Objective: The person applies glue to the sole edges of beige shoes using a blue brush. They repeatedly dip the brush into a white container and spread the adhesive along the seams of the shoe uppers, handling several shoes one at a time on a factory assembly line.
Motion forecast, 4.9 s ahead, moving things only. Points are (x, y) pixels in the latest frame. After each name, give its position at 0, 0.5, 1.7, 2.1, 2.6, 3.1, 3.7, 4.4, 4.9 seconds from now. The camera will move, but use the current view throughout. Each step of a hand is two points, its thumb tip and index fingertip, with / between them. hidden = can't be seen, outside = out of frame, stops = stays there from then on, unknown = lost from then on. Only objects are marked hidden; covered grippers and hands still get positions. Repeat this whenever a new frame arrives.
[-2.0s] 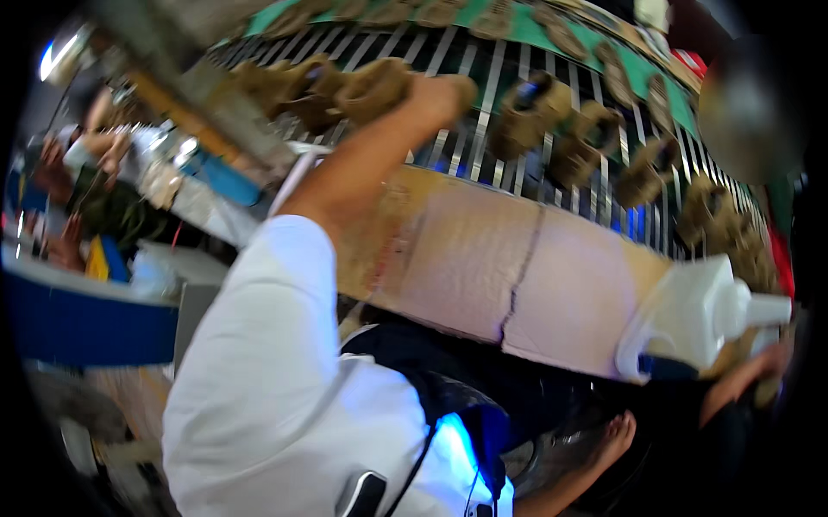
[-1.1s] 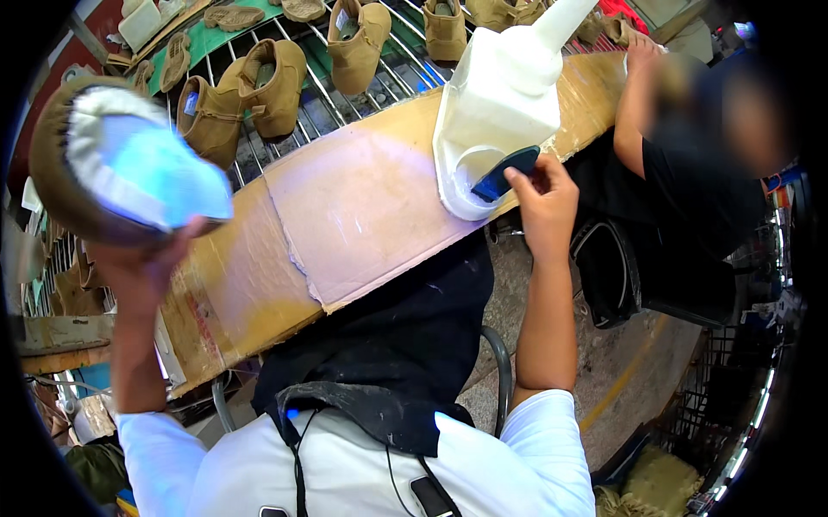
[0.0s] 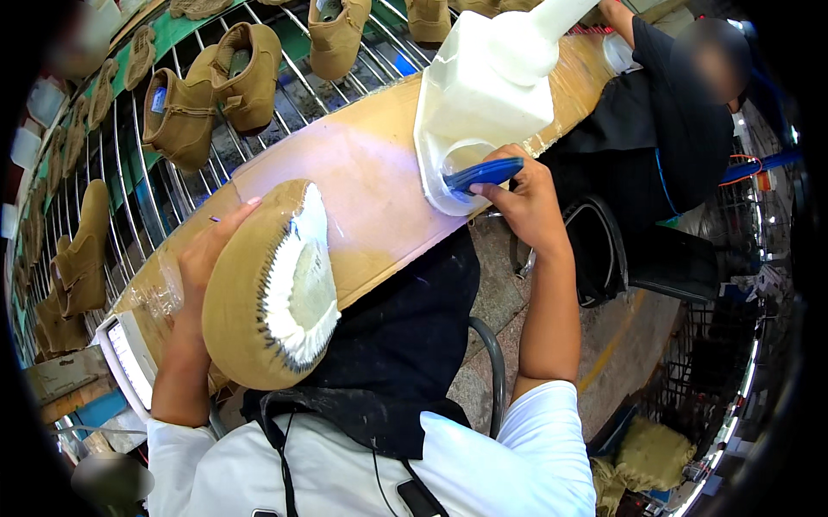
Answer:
beige suede boot: (269, 284) (303, 303) (301, 303) (300, 306) (303, 306) (303, 307) (312, 304) (316, 281) (336, 264)
blue glue brush: (484, 174) (509, 193) (374, 240) (387, 264) (381, 220) (394, 281) (434, 396) (406, 303) (477, 288)
left hand: (264, 248)/(256, 203) (290, 287)/(282, 253) (295, 291)/(300, 272) (297, 291)/(302, 270) (295, 293)/(301, 266) (292, 290)/(301, 264) (297, 287)/(304, 248) (292, 268)/(293, 200) (301, 260)/(303, 191)
right hand: (477, 191)/(481, 175) (507, 188)/(509, 187) (383, 236)/(385, 225) (395, 270)/(399, 255) (385, 223)/(392, 213) (399, 291)/(404, 270) (446, 443)/(434, 380) (409, 327)/(432, 291) (536, 314)/(498, 261)

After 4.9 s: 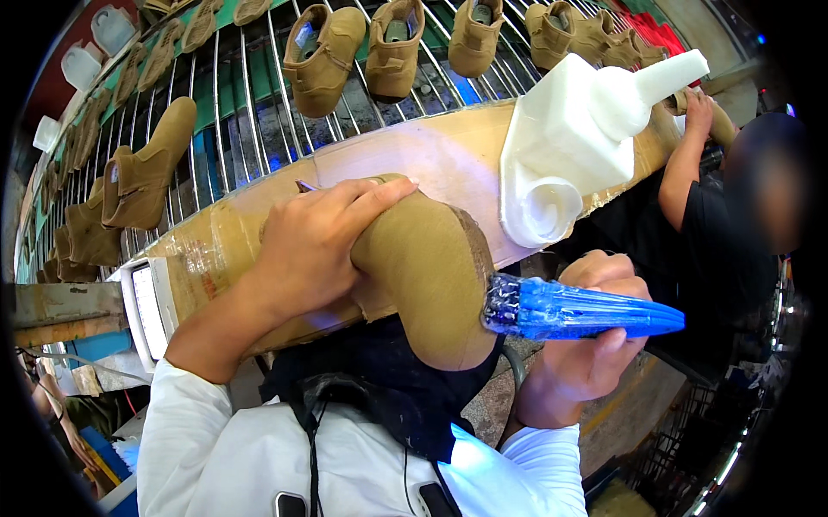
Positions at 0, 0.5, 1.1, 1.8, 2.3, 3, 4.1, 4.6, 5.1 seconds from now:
beige suede boot: (417, 265) (437, 201) (363, 207) (396, 285) (384, 267) (388, 268) (386, 268) (386, 271) (375, 270)
blue glue brush: (582, 311) (614, 263) (569, 222) (540, 185) (537, 273) (533, 300) (533, 332) (522, 303) (560, 223)
left hand: (378, 253)/(403, 186) (393, 227)/(418, 142) (358, 253)/(336, 152) (381, 344)/(382, 221) (372, 337)/(367, 210) (383, 328)/(373, 204) (390, 273)/(390, 198) (390, 264)/(385, 202) (366, 239)/(364, 201)
right hand: (618, 341)/(586, 293) (624, 322)/(625, 250) (568, 226)/(573, 212) (564, 183)/(551, 183) (554, 285)/(544, 260) (546, 328)/(537, 292) (522, 359)/(535, 310) (507, 323)/(526, 284) (561, 229)/(566, 216)

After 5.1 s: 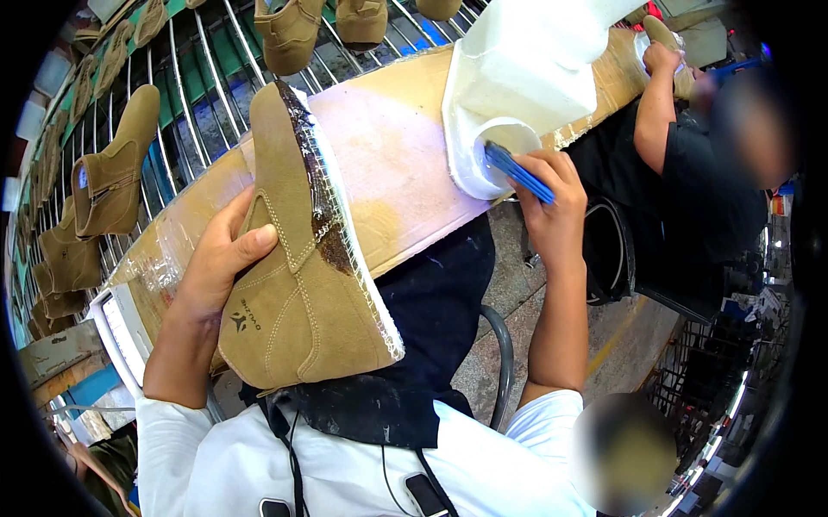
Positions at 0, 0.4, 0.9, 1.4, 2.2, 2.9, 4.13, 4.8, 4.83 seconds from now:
beige suede boot: (304, 258) (308, 252) (297, 252) (284, 255) (267, 268) (255, 274) (231, 65) (180, 80) (180, 80)
beige suede boot: (114, 171) (114, 171) (114, 171) (114, 171) (114, 171) (114, 171) (114, 171) (97, 164) (97, 164)
blue glue brush: (519, 172) (487, 225) (476, 272) (492, 325) (484, 357) (434, 298) (558, 248) (549, 218) (552, 221)
left hand: (277, 230)/(288, 183) (287, 220)/(294, 182) (256, 199)/(278, 173) (217, 180)/(269, 172) (225, 216)/(306, 194) (244, 267)/(305, 243) (247, 57)/(231, 40) (121, 138)/(112, 132) (119, 129)/(112, 125)
right hand: (520, 178)/(524, 163) (505, 229)/(496, 207) (483, 289)/(477, 259) (481, 344)/(500, 292) (486, 384)/(503, 362) (472, 315)/(432, 255) (582, 259)/(570, 243) (574, 233)/(561, 220) (576, 237)/(563, 224)

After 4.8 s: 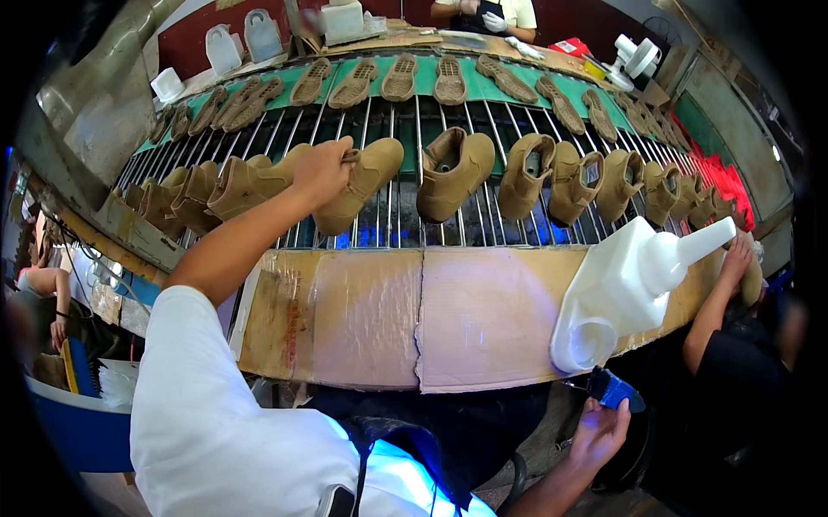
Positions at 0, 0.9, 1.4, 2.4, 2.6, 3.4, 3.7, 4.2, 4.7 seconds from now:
beige suede boot: (357, 185) (271, 199) (273, 195) (456, 296) (468, 316) (454, 370) (453, 375) (444, 376) (440, 378)
blue glue brush: (616, 389) (632, 380) (636, 372) (606, 324) (605, 333) (608, 353) (619, 356) (621, 359) (581, 368)
left hand: (350, 163)/(345, 155) (284, 207)/(272, 189) (299, 195)/(283, 154) (466, 357)/(477, 303) (465, 336)/(485, 280) (438, 345)/(458, 317) (435, 354)/(452, 326) (438, 360)/(456, 332) (433, 369)/(455, 346)
right hand: (627, 403)/(622, 392) (649, 393)/(636, 376) (649, 381)/(636, 371) (603, 338)/(611, 338) (605, 341)/(611, 346) (607, 351)/(610, 349) (621, 351)/(619, 350) (630, 353)/(629, 351) (601, 359)/(594, 356)

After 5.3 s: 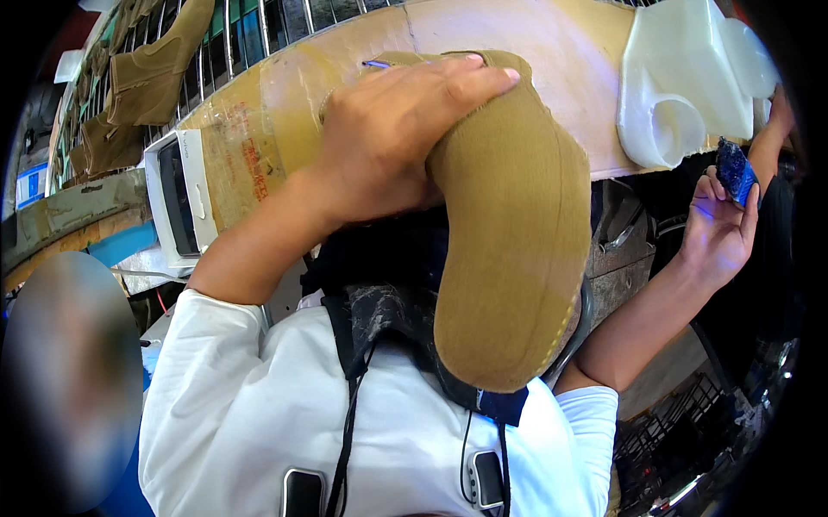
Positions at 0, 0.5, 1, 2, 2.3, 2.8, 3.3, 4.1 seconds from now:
beige suede boot: (505, 213) (478, 196) (523, 204) (494, 186) (493, 189) (490, 187) stops
blue glue brush: (735, 172) (735, 190) (730, 176) (682, 138) (704, 167) (605, 127) (602, 139) (616, 174)
left hand: (468, 146)/(508, 81) (468, 153)/(501, 96) (480, 154)/(526, 95) (481, 156)/(512, 101) (480, 162)/(508, 109) (482, 173)/(514, 133) (476, 168)/(504, 151) (478, 169)/(509, 149)
right hand: (751, 193)/(742, 162) (741, 190)/(734, 188) (730, 166)/(730, 164) (673, 140)/(685, 131) (695, 163)/(699, 160) (628, 120)/(617, 114) (608, 138)/(605, 127) (616, 177)/(611, 164)

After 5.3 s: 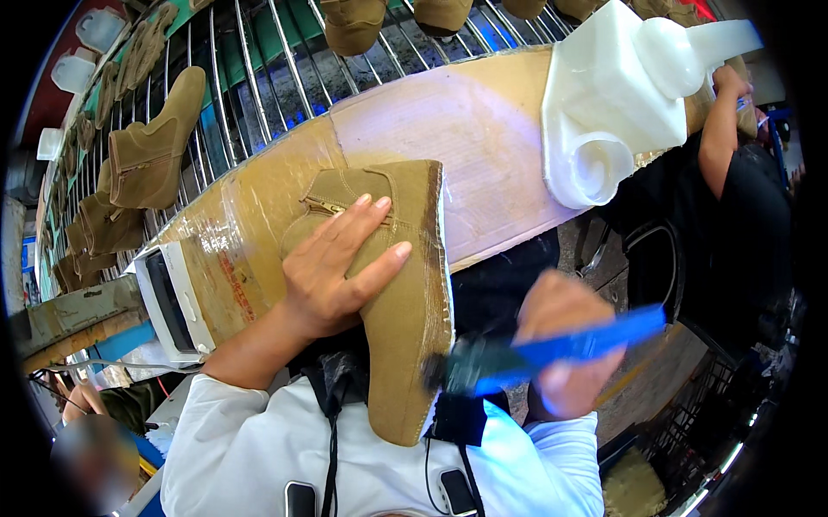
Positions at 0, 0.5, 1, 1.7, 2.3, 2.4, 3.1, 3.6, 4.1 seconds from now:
beige suede boot: (395, 284) (403, 288) (426, 278) (453, 270) (487, 192) (490, 180) (387, 203) (428, 259) (425, 248)
blue glue brush: (543, 353) (578, 343) (575, 377) (632, 360) (692, 305) (691, 294) (606, 192) (585, 177) (607, 220)
left hand: (394, 269)/(406, 243) (397, 264)/(427, 230) (399, 251)/(436, 202) (413, 243)/(451, 176) (425, 203)/(462, 111) (429, 203)/(464, 104) (368, 250)/(349, 132) (402, 324)/(405, 188) (398, 324)/(392, 180)
right hand: (532, 342)/(534, 317) (571, 373)/(564, 324) (567, 396)/(591, 362) (661, 403)/(634, 334) (683, 373)/(706, 287) (682, 362)/(702, 278) (609, 196)/(614, 186) (621, 168)/(601, 164) (635, 225)/(624, 199)

